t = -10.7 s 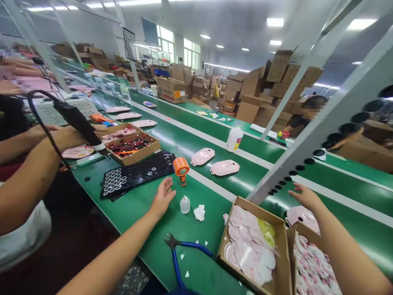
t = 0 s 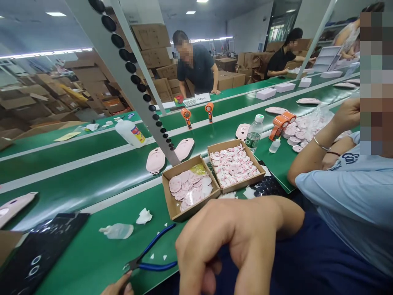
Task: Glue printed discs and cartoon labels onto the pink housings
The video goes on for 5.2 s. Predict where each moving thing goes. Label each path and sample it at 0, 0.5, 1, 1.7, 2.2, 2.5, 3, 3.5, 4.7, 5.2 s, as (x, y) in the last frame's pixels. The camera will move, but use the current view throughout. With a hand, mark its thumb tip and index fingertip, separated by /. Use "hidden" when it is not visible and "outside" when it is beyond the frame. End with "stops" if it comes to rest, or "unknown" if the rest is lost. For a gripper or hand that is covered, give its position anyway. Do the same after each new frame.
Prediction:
pink oval housing: (155, 161) (155, 161) (154, 152) (159, 217) (144, 210) (149, 215) (169, 201) (169, 205) (172, 185) (178, 191)
pink printed disc: hidden hidden hidden hidden hidden hidden (169, 206) (171, 214) hidden hidden

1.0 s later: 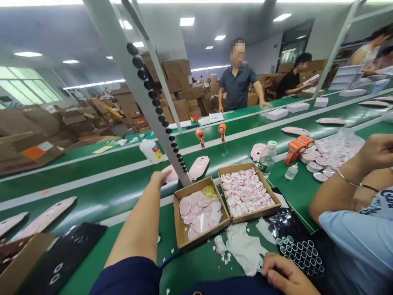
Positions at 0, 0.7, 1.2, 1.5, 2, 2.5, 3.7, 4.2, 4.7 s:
pink oval housing: (171, 173) (169, 253) (157, 236) (159, 242) (179, 231) (178, 236) (184, 212) (189, 220) (196, 229)
pink printed disc: hidden hidden hidden hidden (173, 238) (175, 250) hidden hidden (197, 239)
left hand: (171, 166)/(168, 168) (149, 258)/(141, 216) (156, 242)/(160, 221) (161, 255)/(164, 232) (177, 249)/(182, 222) (179, 246)/(182, 227) unknown
right hand: (268, 273)/(264, 281) (205, 287)/(197, 236) (204, 223)/(200, 215) (208, 216)/(206, 218) (188, 230)/(191, 235) (190, 243)/(192, 241) (185, 261)/(189, 209) unknown

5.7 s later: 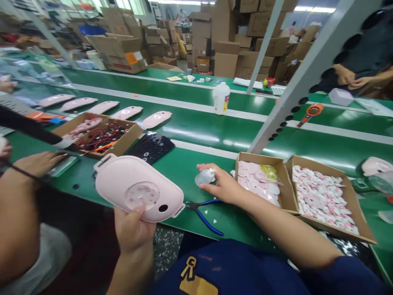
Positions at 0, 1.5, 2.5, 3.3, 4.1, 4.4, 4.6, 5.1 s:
pink oval housing: (139, 190) (190, 172) stops
pink printed disc: (142, 195) (190, 168) stops
small translucent glue bottle: (205, 177) (271, 249) (146, 243) (196, 218) (228, 223) (253, 236) (258, 239) (258, 245)
blue-handled cutting pliers: (201, 211) (201, 211) (219, 250) outside outside (295, 273) (326, 275) (311, 266)
left hand: (149, 200)/(133, 176) (187, 167)/(183, 161) (160, 242)/(155, 219) (201, 225)/(199, 199) (238, 241)/(234, 213) (264, 256)/(254, 232) (264, 253)/(259, 223) (262, 255)/(258, 232)
right hand: (201, 187)/(200, 173) (264, 259)/(260, 235) (237, 269)/(227, 237) outside/(318, 285) outside/(301, 277) outside/(291, 250) outside/(296, 260) (310, 280)/(293, 242)

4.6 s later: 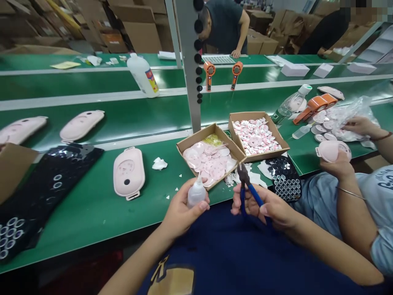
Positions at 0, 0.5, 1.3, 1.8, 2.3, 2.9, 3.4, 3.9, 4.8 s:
small translucent glue bottle: (197, 193) (202, 199) (200, 199) (196, 207) (190, 208) (196, 203) (193, 200) (186, 216) (191, 203)
blue-handled cutting pliers: (247, 188) (238, 189) (230, 193) (233, 195) (241, 190) (228, 194) (228, 191) (252, 177) (226, 193)
left hand: (208, 201)/(205, 182) (212, 204)/(209, 189) (211, 203)/(207, 188) (193, 225)/(209, 212) (187, 223)/(201, 209) (207, 213)/(206, 195) (203, 204)/(199, 189) (177, 233)/(196, 224) (202, 212)/(199, 194)
right hand: (255, 210)/(236, 192) (247, 199)/(231, 180) (235, 200)/(228, 183) (235, 202)/(228, 187) (246, 198)/(236, 184) (233, 202)/(224, 185) (235, 196)/(226, 183) (255, 175)/(248, 166) (231, 200)/(221, 185)

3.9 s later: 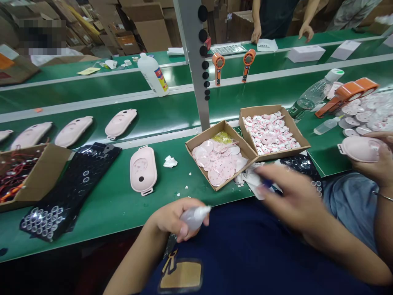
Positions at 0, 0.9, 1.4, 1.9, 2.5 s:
small translucent glue bottle: (194, 217) (199, 203) (197, 202) (183, 207) (178, 206)
blue-handled cutting pliers: (264, 181) (235, 196) (235, 194) (314, 164) (219, 198)
left hand: (185, 235)/(205, 225) (210, 214)/(208, 194) (207, 210)/(206, 193) (184, 221)/(195, 206) (177, 219)/(192, 200)
right hand: (268, 180)/(260, 170) (241, 205)/(230, 187) (242, 202)/(232, 187) (283, 186)/(275, 163) (224, 209)/(216, 193)

